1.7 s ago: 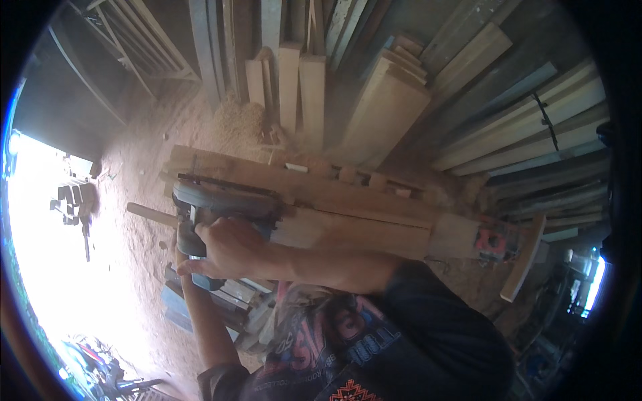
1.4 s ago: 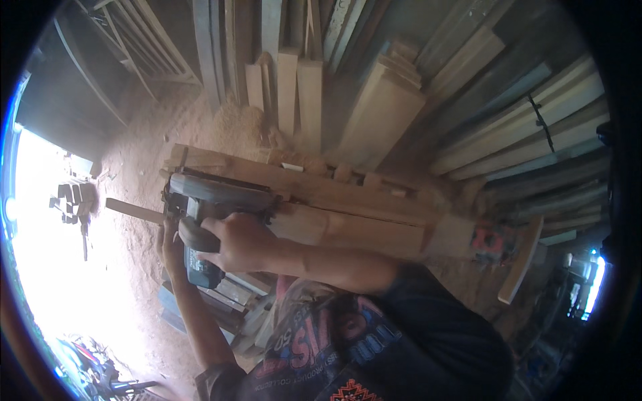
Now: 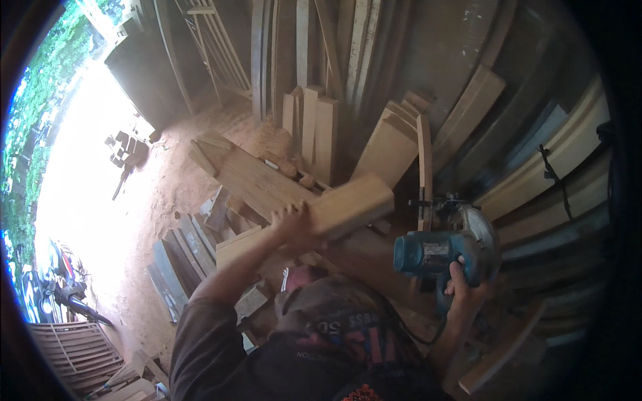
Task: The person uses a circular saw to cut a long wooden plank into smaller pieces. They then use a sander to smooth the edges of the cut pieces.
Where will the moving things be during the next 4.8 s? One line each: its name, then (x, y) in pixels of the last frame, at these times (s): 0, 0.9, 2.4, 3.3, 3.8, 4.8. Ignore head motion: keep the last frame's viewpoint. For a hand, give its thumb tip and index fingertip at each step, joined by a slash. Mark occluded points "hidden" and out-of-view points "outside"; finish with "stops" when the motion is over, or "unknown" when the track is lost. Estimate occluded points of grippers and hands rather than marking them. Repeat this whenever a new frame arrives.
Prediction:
teal circular saw with wooden guide: (446, 253) (427, 280) (391, 292) (374, 281) (367, 276) (357, 273)
thick grey-painted wooden plank: (306, 221) (280, 187) (275, 211) stops
left hand: (319, 246)/(302, 204) (255, 223)/(255, 233) (295, 268)/(302, 262) (332, 269)/(307, 252) (324, 265)/(299, 248) (314, 260)/(289, 247)
right hand: (454, 264)/(461, 258) (438, 288)/(447, 281) (400, 308)/(403, 293) (378, 293)/(388, 297) (367, 288)/(377, 291) (353, 283)/(367, 288)

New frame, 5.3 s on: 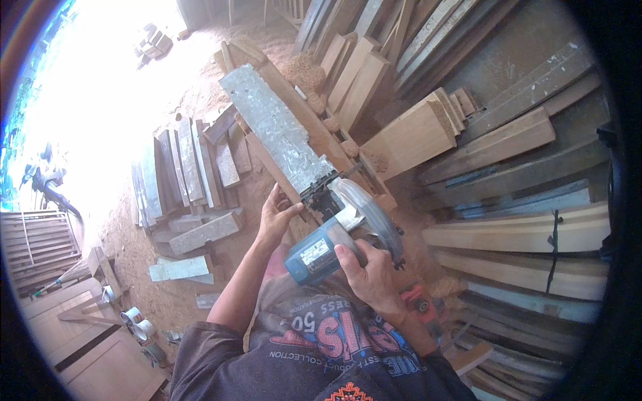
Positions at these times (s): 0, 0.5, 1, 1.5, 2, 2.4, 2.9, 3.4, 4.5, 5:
teal circular saw with wooden guide: (342, 238) (340, 235) (337, 231) (334, 227) (331, 223) (328, 219) (325, 215) (321, 210) (325, 205) (323, 203)
left hand: (303, 206)/(284, 181) (300, 203)/(284, 179) (297, 201)/(282, 175) (294, 197)/(279, 172) (292, 194)/(278, 169) (289, 191)/(275, 166) (285, 188)/(272, 163) (284, 184)/(269, 161) (287, 178)/(271, 156) (287, 177)/(267, 155)
right hand: (337, 248)/(347, 255) (334, 244)/(344, 251) (330, 241)/(342, 250) (327, 236)/(339, 246) (323, 230)/(336, 242) (320, 226)/(333, 239) (314, 219)/(329, 234) (312, 216)/(326, 227) (322, 209)/(332, 227) (319, 204)/(330, 222)

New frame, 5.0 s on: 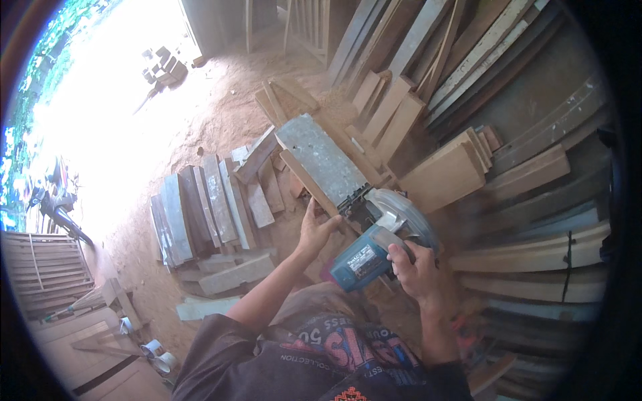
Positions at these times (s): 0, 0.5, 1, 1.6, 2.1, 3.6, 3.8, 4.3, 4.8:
teal circular saw with wooden guide: (381, 242) (378, 239) (373, 237) (367, 235) (366, 234) (362, 233) (361, 232) (359, 231) (356, 227)
left hand: (339, 218)/(314, 197) (334, 216)/(309, 197) (329, 215)/(313, 194) (327, 214)/(302, 193) (326, 213)/(301, 192) (324, 211)/(300, 190) (324, 211)/(300, 189) (322, 210)/(299, 189) (313, 207)/(298, 185)
right hand: (391, 246)/(394, 259) (383, 249)/(386, 257) (376, 251)/(385, 258) (371, 252)/(383, 259) (370, 251)/(381, 257) (364, 252)/(376, 256) (364, 251)/(376, 256) (363, 252)/(372, 254) (351, 252)/(363, 252)

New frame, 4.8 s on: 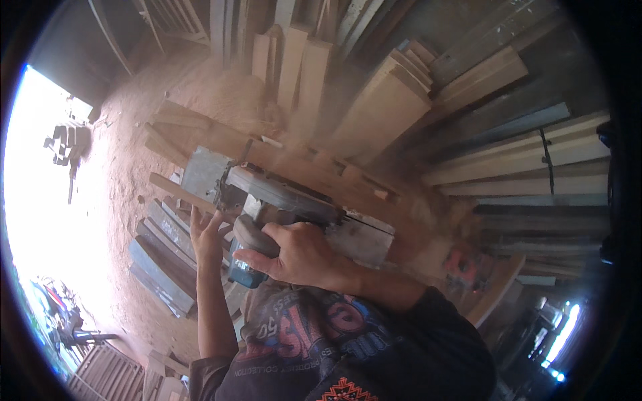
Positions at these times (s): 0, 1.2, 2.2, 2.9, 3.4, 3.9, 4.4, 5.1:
teal circular saw with wooden guide: (265, 213) (242, 203) (213, 195) (202, 184) (194, 181) (187, 179) (181, 175) (176, 168)
left hand: (220, 212)/(201, 197) (205, 206)/(193, 193) (187, 198)/(175, 186) (178, 192)/(169, 182) (172, 187)/(164, 179) (167, 184)/(158, 179) (161, 180)/(158, 174) (157, 183)/(155, 173)
right hand: (241, 257)/(271, 244) (214, 250)/(250, 238) (174, 220)/(208, 214) (159, 208)/(195, 203) (150, 203)/(187, 201) (142, 199)/(178, 196) (137, 198)/(172, 192) (131, 187)/(163, 183)

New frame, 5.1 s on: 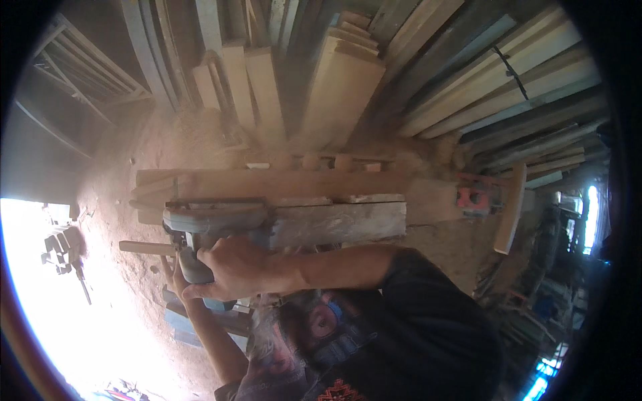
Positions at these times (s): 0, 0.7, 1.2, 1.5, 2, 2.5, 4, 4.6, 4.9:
teal circular saw with wooden guide: (203, 235) (188, 236) (188, 235) (206, 272) (399, 367) (424, 357) (399, 325) stops
left hand: (181, 257)/(171, 246) (165, 255)/(158, 243) (148, 255)/(133, 252) (163, 293)/(145, 290) (358, 359)/(338, 356) (411, 312)/(410, 312) (444, 282)/(441, 285) (435, 284)/(429, 291) (412, 296)/(405, 299)
right hand: (191, 295)/(216, 265) (174, 290)/(191, 259) (206, 275)/(193, 256) (236, 294)/(222, 280) (405, 343)/(395, 343) (417, 328)/(408, 327) (403, 308)/(395, 305) (370, 279)/(363, 273) (379, 189)/(373, 170)

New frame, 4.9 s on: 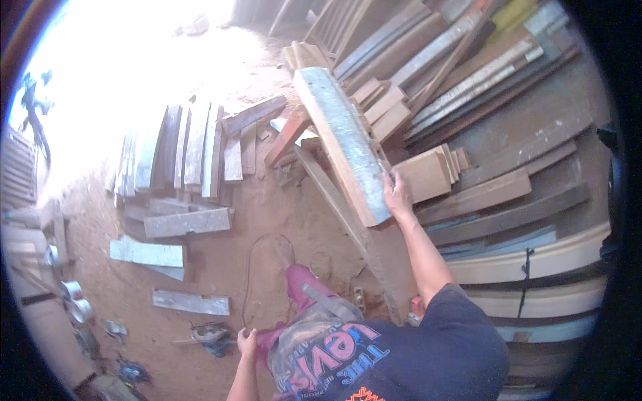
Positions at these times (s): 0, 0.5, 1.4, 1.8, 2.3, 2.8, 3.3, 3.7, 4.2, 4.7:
thick grey-painted wooden plank: (341, 142) (341, 142) (341, 142) (341, 142) (341, 142) (341, 142) (335, 125) (327, 127) (343, 137) (348, 134)
thin pale wood offcut: (382, 165) (388, 164) (354, 100) (262, 104) (191, 119) outside hidden hidden hidden hidden
left hand: (255, 329)/(245, 327) (257, 277)/(251, 274) (218, 224)/(218, 224) (259, 129)/(264, 135) (198, 100)/(193, 103) outside (243, 170)/(234, 161) (333, 114)/(338, 92) (308, 158)/(296, 143) (338, 197)/(306, 188)
right hand: (380, 174)/(386, 173) (401, 155)/(395, 166) (364, 113)/(371, 117) (277, 114)/(280, 118) (293, 177)/(298, 180) (291, 158)/(291, 164) (346, 162)/(360, 157) (347, 196)/(370, 163) (413, 187)/(417, 184) (334, 214)/(348, 197)

